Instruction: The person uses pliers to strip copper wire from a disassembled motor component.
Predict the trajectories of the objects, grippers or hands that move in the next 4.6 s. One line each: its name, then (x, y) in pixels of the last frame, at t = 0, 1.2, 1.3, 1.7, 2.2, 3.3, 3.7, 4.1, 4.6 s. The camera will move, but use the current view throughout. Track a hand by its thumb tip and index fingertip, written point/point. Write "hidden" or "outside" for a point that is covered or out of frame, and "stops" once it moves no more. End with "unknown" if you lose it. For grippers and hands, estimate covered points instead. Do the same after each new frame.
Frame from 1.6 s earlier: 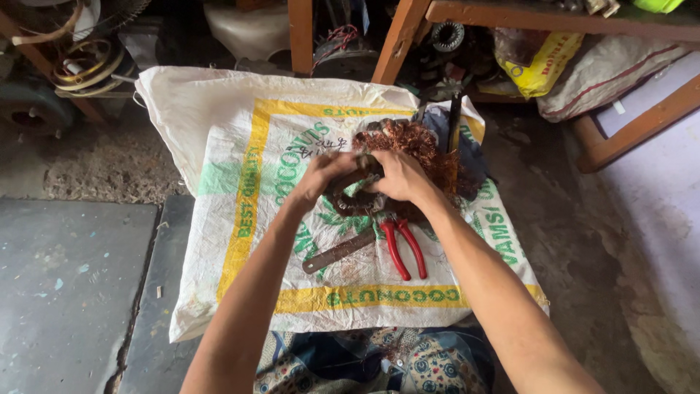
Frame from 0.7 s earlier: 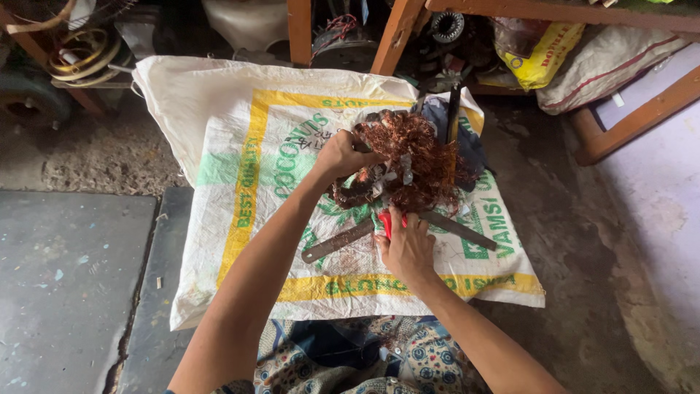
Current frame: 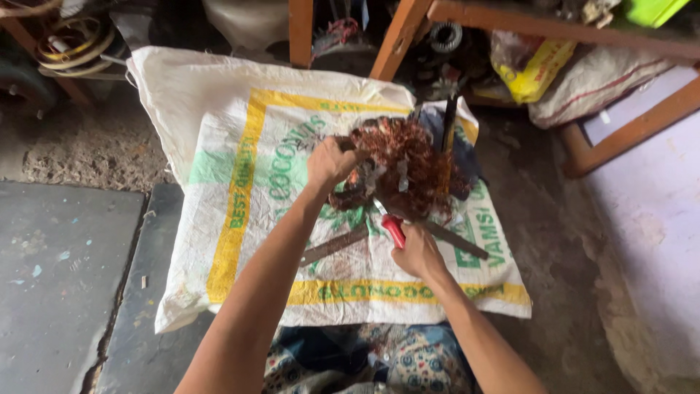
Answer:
ring-shaped motor stator with copper windings: (352, 178) (357, 183) (353, 182) (356, 185) (361, 183) (358, 185) (363, 185) (366, 185) (350, 188)
red-handled pliers: (392, 227) (404, 216) (403, 213) (409, 221) (407, 254) (408, 214) (398, 207) (396, 206) (403, 223)
left hand: (369, 148)/(343, 151) (353, 156)/(355, 160) (367, 155)/(354, 163) (364, 149)/(351, 163) (360, 156)/(356, 164) (361, 157)/(354, 160) (369, 158)/(355, 161) (373, 155)/(359, 158) (363, 159)/(358, 162)
right hand: (402, 251)/(400, 244) (393, 222)/(395, 223) (396, 224)/(392, 223) (401, 231)/(397, 228) (405, 282)/(408, 282) (416, 243)/(415, 231) (413, 238)/(416, 219) (416, 215)/(430, 210) (412, 249)/(412, 249)

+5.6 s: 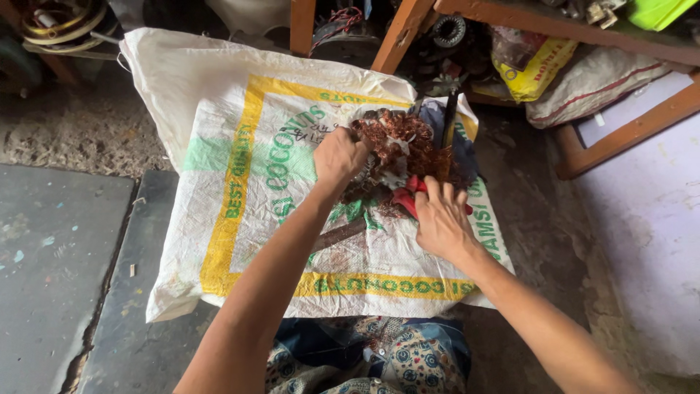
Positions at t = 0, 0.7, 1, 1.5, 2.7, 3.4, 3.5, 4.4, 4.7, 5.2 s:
ring-shaped motor stator with copper windings: (360, 175) (366, 177) (361, 176) (356, 175) (343, 163) (356, 172) stops
red-handled pliers: (413, 197) (402, 192) (399, 194) (408, 202) (401, 201) (408, 200) (409, 200) (403, 197) (414, 205) (416, 202)
left hand: (353, 141)/(349, 151) (382, 144)/(359, 156) (375, 144)/(357, 148) (391, 165)/(376, 162) (360, 151)/(353, 146) (372, 151)/(352, 149) (375, 154)/(355, 150) (392, 173)/(373, 160) (374, 178)/(368, 165) (369, 157)/(352, 157)
right hand: (435, 223)/(427, 196) (423, 222)/(421, 200) (432, 209)/(424, 208) (432, 213)/(426, 213) (411, 227)/(412, 225) (420, 210)/(420, 210) (430, 218)/(424, 208) (436, 203)/(434, 204) (425, 221)/(417, 222) (438, 215)/(431, 208)

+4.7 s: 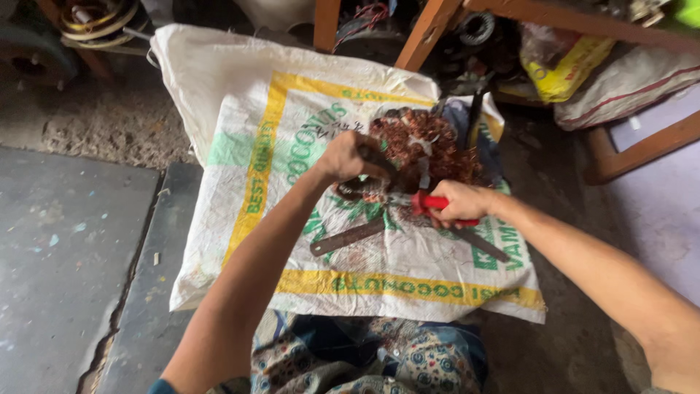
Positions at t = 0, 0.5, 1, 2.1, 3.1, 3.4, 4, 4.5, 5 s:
red-handled pliers: (427, 204) (429, 200) (431, 186) (419, 189) (422, 196) (423, 200) (415, 231) (414, 226) (414, 224)
left hand: (387, 176)/(381, 162) (382, 154)/(365, 154) (379, 130)/(363, 109) (411, 173)/(371, 156) (404, 149)/(371, 152) (400, 151)/(373, 150) (405, 150)/(379, 155) stops
right hand: (439, 220)/(430, 221) (452, 214)/(444, 206) (448, 214)/(452, 205) (414, 193)/(408, 189) (417, 207)/(414, 200) (417, 212)/(410, 201) (411, 243)/(405, 237) (410, 234)/(405, 232) (409, 231)/(404, 234)

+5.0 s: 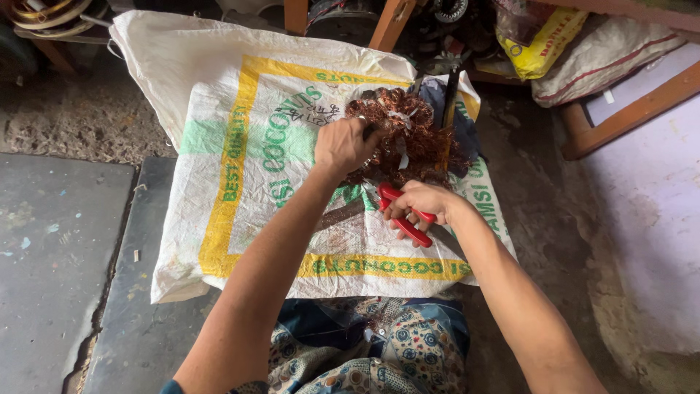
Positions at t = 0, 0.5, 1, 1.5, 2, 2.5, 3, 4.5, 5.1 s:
red-handled pliers: (399, 207) (386, 205) (387, 207) (384, 200) (388, 205) (386, 205) (383, 200) (387, 204) (387, 196)
left hand: (387, 133)/(365, 140) (383, 128)/(355, 138) (385, 129)/(352, 135) (387, 129)/(354, 138) (385, 129)/(353, 139) (383, 126)/(349, 138) (383, 125)/(350, 136) (386, 128)/(364, 132) (386, 129)/(358, 137)
right hand: (395, 214)/(390, 217) (382, 212)/(375, 209) (383, 218)/(379, 213) (379, 211)/(374, 206) (371, 210)/(379, 209) (368, 204)/(378, 217) (361, 215)/(381, 214) (383, 215)/(377, 206) (385, 210)/(379, 204)

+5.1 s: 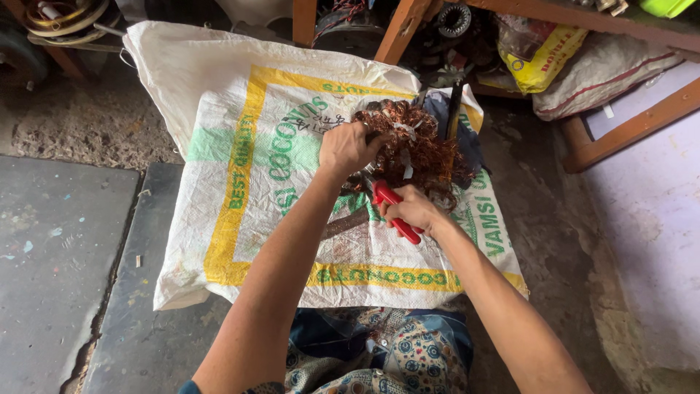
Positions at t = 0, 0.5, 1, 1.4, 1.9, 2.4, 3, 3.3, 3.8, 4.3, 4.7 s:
red-handled pliers: (390, 205) (387, 210) (384, 207) (385, 207) (386, 210) (392, 212) (396, 224) (393, 225) (396, 212) (383, 220) (397, 231)
right hand: (389, 218)/(383, 213) (378, 215)/(379, 212) (361, 215)/(377, 217) (364, 222)/(381, 220) (380, 213)/(378, 210) (387, 207)/(381, 213) (386, 224)/(400, 236) (382, 224)/(393, 229) (395, 204)/(397, 215) (381, 215)/(380, 220) (393, 225)/(406, 243)

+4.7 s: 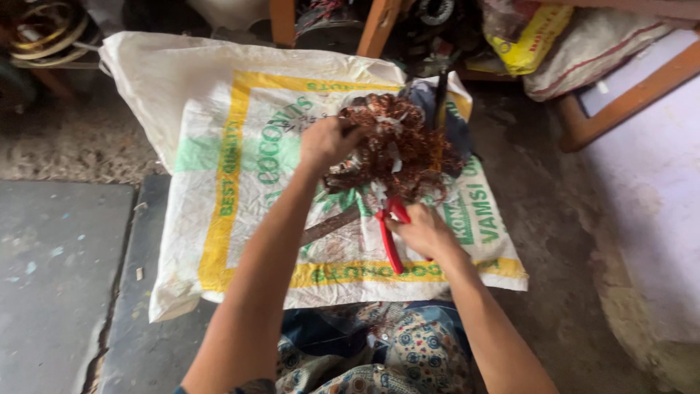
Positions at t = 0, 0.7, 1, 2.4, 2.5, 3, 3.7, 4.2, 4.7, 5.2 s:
red-handled pliers: (392, 224) (377, 218) (388, 201) (392, 217) (391, 216) (377, 204) (377, 207) (380, 205) (379, 205) (392, 213)
left hand: (370, 132)/(356, 137) (365, 131)/(354, 128) (357, 128)/(347, 126) (360, 125)/(345, 129) (360, 125)/(343, 131) (374, 138)/(363, 143) (380, 134)/(362, 134) (381, 132)/(363, 137) (381, 130)/(352, 135) (372, 124)/(351, 133)
right hand: (387, 219)/(401, 236) (385, 218)/(386, 219) (396, 200)/(379, 192) (381, 220)/(382, 220) (381, 220)/(382, 220) (366, 203)/(373, 212) (368, 207)/(366, 208) (364, 207)/(372, 213) (358, 218)/(377, 219) (382, 221)/(384, 220)

